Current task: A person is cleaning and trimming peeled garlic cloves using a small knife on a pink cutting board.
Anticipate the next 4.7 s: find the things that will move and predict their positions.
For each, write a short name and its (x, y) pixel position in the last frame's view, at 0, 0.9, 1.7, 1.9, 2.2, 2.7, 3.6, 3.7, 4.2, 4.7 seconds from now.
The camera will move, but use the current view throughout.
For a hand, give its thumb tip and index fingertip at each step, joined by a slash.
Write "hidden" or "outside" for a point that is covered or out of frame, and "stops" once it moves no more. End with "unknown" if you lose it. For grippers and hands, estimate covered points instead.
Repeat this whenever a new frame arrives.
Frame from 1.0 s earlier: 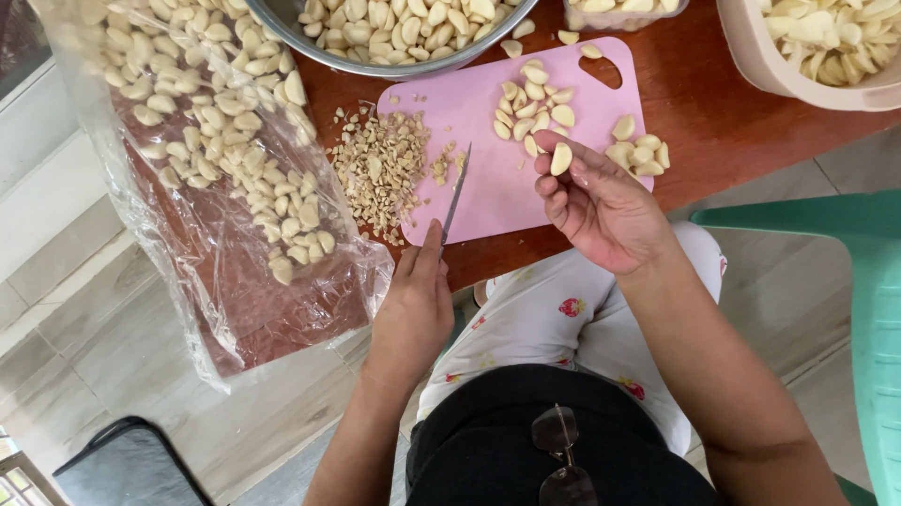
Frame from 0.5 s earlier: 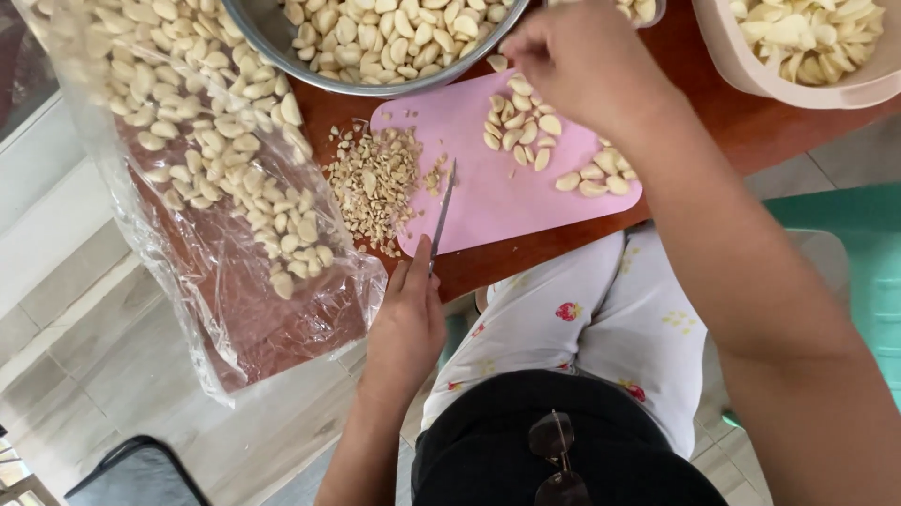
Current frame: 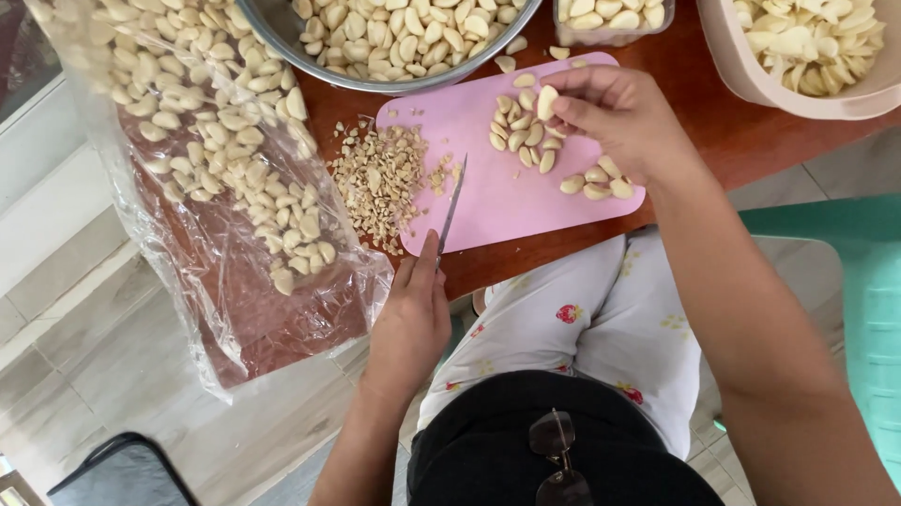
small knife with teal handle: (445, 229) (453, 236) (469, 241) (473, 242) (477, 240) (475, 238) (467, 238) (449, 234) (451, 236) (475, 234)
peeled garlic clove: (546, 103) (538, 190) (504, 205) (496, 208) (496, 211) (495, 208) (558, 202) (578, 201) (595, 193) (595, 193)
peeled garlic clove: hidden hidden (551, 142) (551, 142) (551, 142) (551, 142) (551, 142) (551, 142) (556, 126) (500, 201)
left hand: (439, 282)/(432, 235) (445, 283)/(445, 238) (459, 292)/(459, 247) (462, 295)/(462, 249) (464, 296)/(465, 248) (455, 299)/(461, 248) (448, 284)/(451, 241) (438, 282)/(438, 239) (440, 280)/(434, 234) (458, 290)/(462, 240)
right hand: (553, 106)/(541, 87) (549, 197)/(545, 174) (521, 218)/(505, 195) (510, 225)/(505, 200) (506, 223)/(502, 202) (508, 219)/(499, 200) (551, 209)/(548, 196) (574, 199)/(571, 188) (565, 135)/(559, 119) (508, 204)/(505, 193)

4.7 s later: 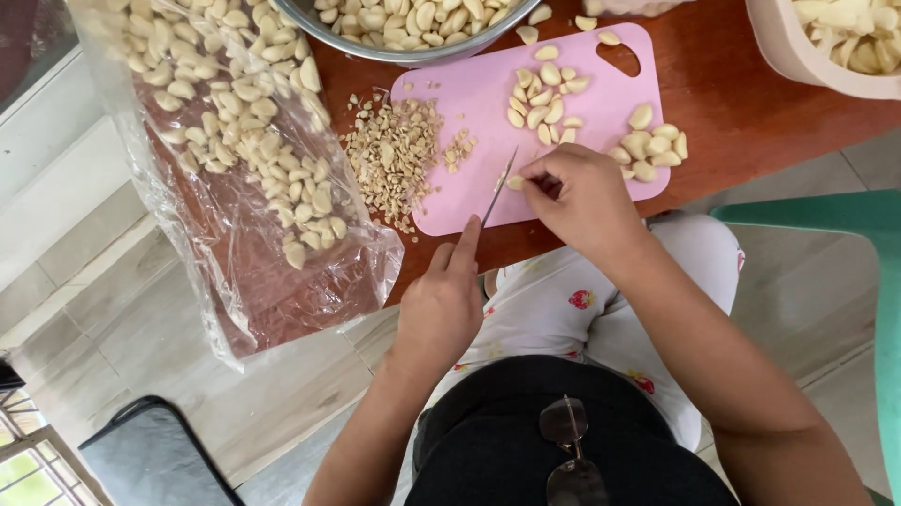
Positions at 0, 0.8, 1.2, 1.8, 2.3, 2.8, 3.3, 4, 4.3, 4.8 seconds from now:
small knife with teal handle: (487, 214) (491, 211) (470, 199) (452, 199) (485, 151) stops
peeled garlic clove: (515, 181) (513, 181) (517, 177) (512, 177) (523, 175) (539, 171) (559, 168) (552, 161) (554, 159) (559, 157)
left hand: (468, 271)/(474, 220) (475, 274)/(482, 223) (448, 267)/(462, 215) (468, 231)/(462, 186) (510, 188)/(506, 171) (506, 174)/(508, 172) (525, 175)/(523, 176) (521, 166)/(518, 141) (543, 161)/(548, 158) (503, 152)/(502, 154)
right hand: (523, 184)/(520, 172) (521, 187)/(517, 175) (524, 172)/(521, 164) (516, 179)/(510, 160) (521, 191)/(525, 157) (537, 184)/(545, 141) (546, 187)/(557, 148) (550, 180)/(549, 140) (551, 178)/(560, 130) (570, 176)/(567, 130)

